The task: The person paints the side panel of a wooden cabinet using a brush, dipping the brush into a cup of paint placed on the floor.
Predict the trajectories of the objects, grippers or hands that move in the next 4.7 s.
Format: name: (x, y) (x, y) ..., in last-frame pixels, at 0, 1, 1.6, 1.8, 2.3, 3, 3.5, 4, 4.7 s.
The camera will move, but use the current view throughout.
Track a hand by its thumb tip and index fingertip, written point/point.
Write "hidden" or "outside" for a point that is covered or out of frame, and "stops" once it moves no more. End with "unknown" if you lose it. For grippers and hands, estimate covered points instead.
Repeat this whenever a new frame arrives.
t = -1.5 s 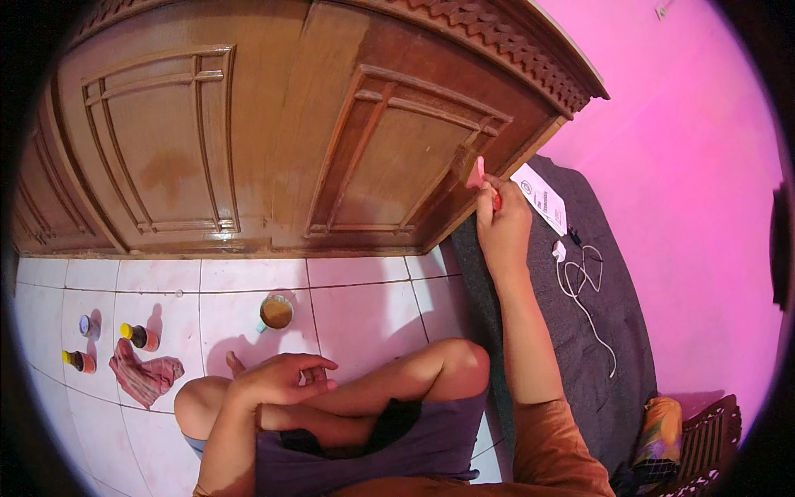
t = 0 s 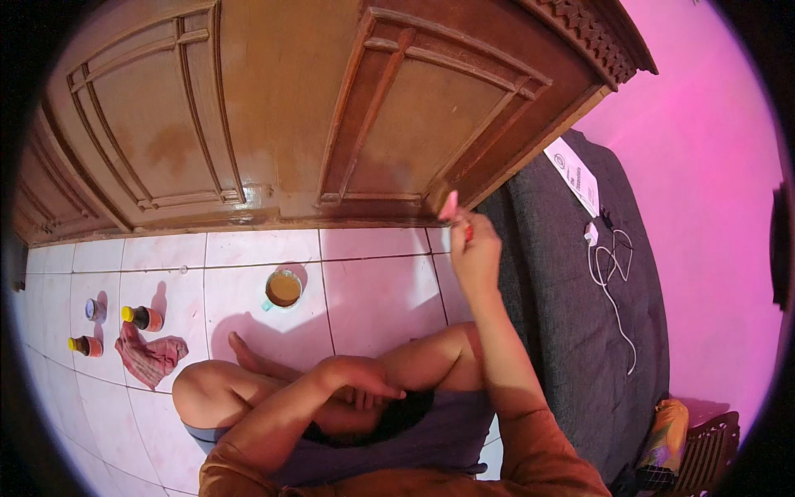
pink-handled paintbrush: (452, 210) (466, 169) (456, 193) (513, 143) (491, 169) (499, 162) (522, 140) (431, 226) (421, 213)
right hand: (461, 219)/(460, 215) (479, 189)/(474, 174) (466, 212)/(459, 195) (521, 172)/(518, 152) (498, 186)/(498, 176) (510, 174)/(512, 169) (526, 161)/(526, 148) (442, 235)/(441, 227) (429, 225)/(430, 217)

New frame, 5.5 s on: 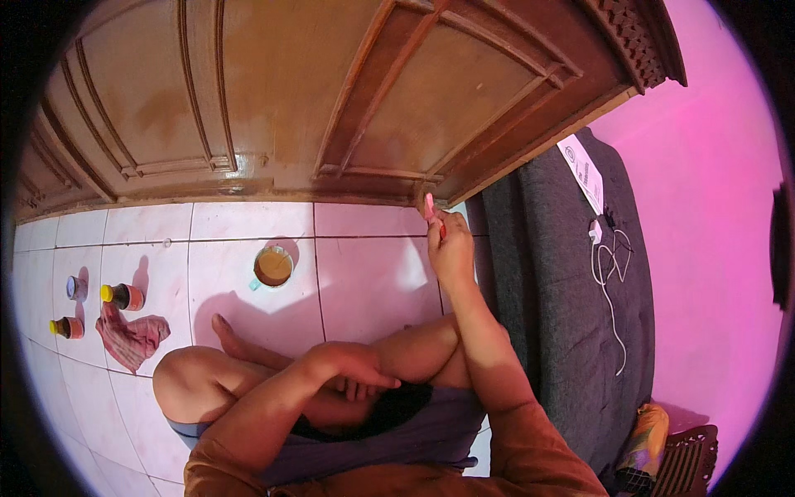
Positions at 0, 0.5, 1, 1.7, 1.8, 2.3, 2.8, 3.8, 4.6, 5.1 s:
pink-handled paintbrush: (431, 210) (441, 195) (433, 202) (436, 194) (436, 201) (443, 193) (357, 200) (369, 194) (367, 182) (371, 199)
left hand: (399, 384)/(364, 397) (400, 385)/(365, 398) (403, 383)/(365, 398) (407, 381)/(363, 398) (407, 380)/(363, 397) (405, 380)/(364, 398) (399, 366)/(373, 388) (402, 368)/(380, 388) (414, 380)/(378, 392) (415, 376)/(375, 393)
right hand: (436, 218)/(437, 209) (444, 208)/(445, 200) (441, 213)/(440, 207) (442, 205)/(443, 198) (444, 211)/(444, 203) (449, 208)/(448, 200) (371, 208)/(370, 200) (381, 199)/(381, 194) (382, 194)/(376, 182) (385, 204)/(372, 189)

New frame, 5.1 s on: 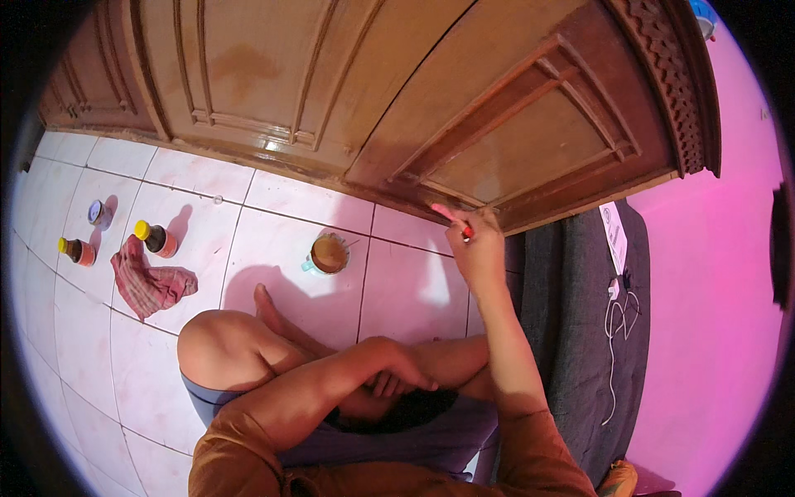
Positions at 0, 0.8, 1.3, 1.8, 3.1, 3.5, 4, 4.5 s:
pink-handled paintbrush: (447, 215) (501, 235) (492, 222) (484, 222) (483, 221) (433, 208) (508, 231) (512, 252)
left hand: (431, 387)/(387, 396) (430, 390)/(384, 398) (429, 390)/(383, 398) (428, 391)/(383, 398) (433, 390)/(384, 399) (433, 390)/(383, 399) (427, 387)/(380, 392) (400, 346)/(369, 353)
right hand: (459, 223)/(450, 206) (505, 247)/(506, 238) (496, 236)/(497, 222) (489, 238)/(487, 218) (484, 234)/(482, 214) (437, 232)/(433, 203) (509, 244)/(508, 228) (520, 262)/(516, 256)

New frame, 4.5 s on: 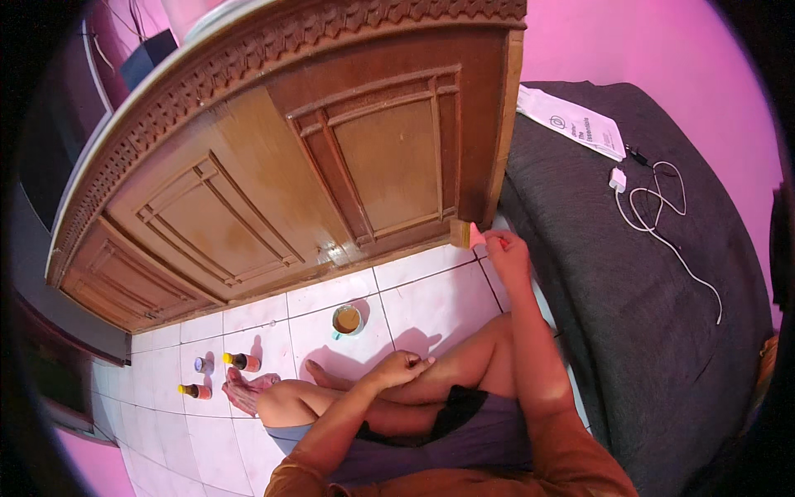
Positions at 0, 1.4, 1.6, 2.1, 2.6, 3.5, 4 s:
pink-handled paintbrush: (476, 236) (440, 259) (447, 260) (427, 273) (338, 306) (340, 309) (368, 305)
left hand: (432, 364)/(415, 380) (438, 366)/(424, 366) (443, 371)/(422, 365) (452, 380)/(424, 369) (460, 376)/(446, 365) (471, 379)/(483, 363) (475, 375)/(489, 359)
right hand: (487, 238)/(484, 236) (458, 256)/(452, 252) (465, 257)/(460, 257) (441, 264)/(438, 266) (337, 294)/(345, 294) (337, 298)/(346, 299) (384, 285)/(383, 294)

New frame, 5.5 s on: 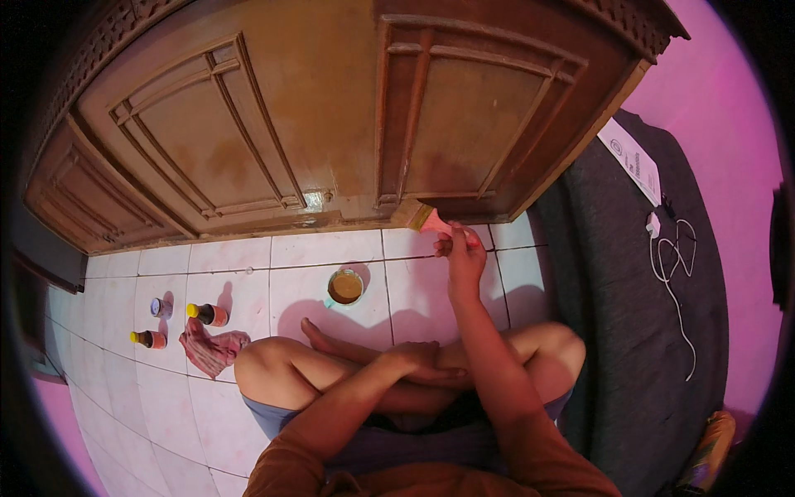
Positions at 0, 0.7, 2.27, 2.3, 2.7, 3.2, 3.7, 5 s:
pink-handled paintbrush: (435, 222) (444, 216) (489, 218) (490, 218) (494, 219) (493, 216) (492, 216) (507, 197)
right hand: (457, 227)/(450, 223) (462, 221)/(456, 218) (504, 226)/(499, 220) (507, 226)/(501, 220) (509, 227)/(505, 223) (502, 226)/(501, 222) (500, 223)/(500, 219) (513, 201)/(513, 199)

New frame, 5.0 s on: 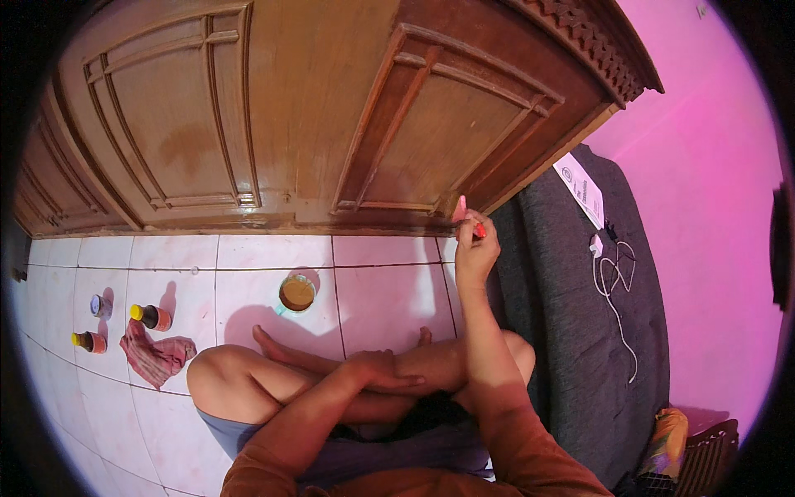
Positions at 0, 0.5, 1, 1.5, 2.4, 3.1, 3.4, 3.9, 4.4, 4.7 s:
pink-handled paintbrush: (462, 212) (499, 180) (491, 186) (510, 171) (530, 155) (526, 152) (527, 160) (486, 178) (448, 216) (437, 229)
right hand: (468, 217)/(467, 215) (506, 195)/(507, 190) (495, 194)/(497, 190) (512, 192)/(514, 186) (525, 177)/(530, 170) (524, 169)/(528, 166) (524, 173)/(529, 167) (482, 197)/(489, 191) (444, 231)/(450, 230) (436, 240)/(440, 237)

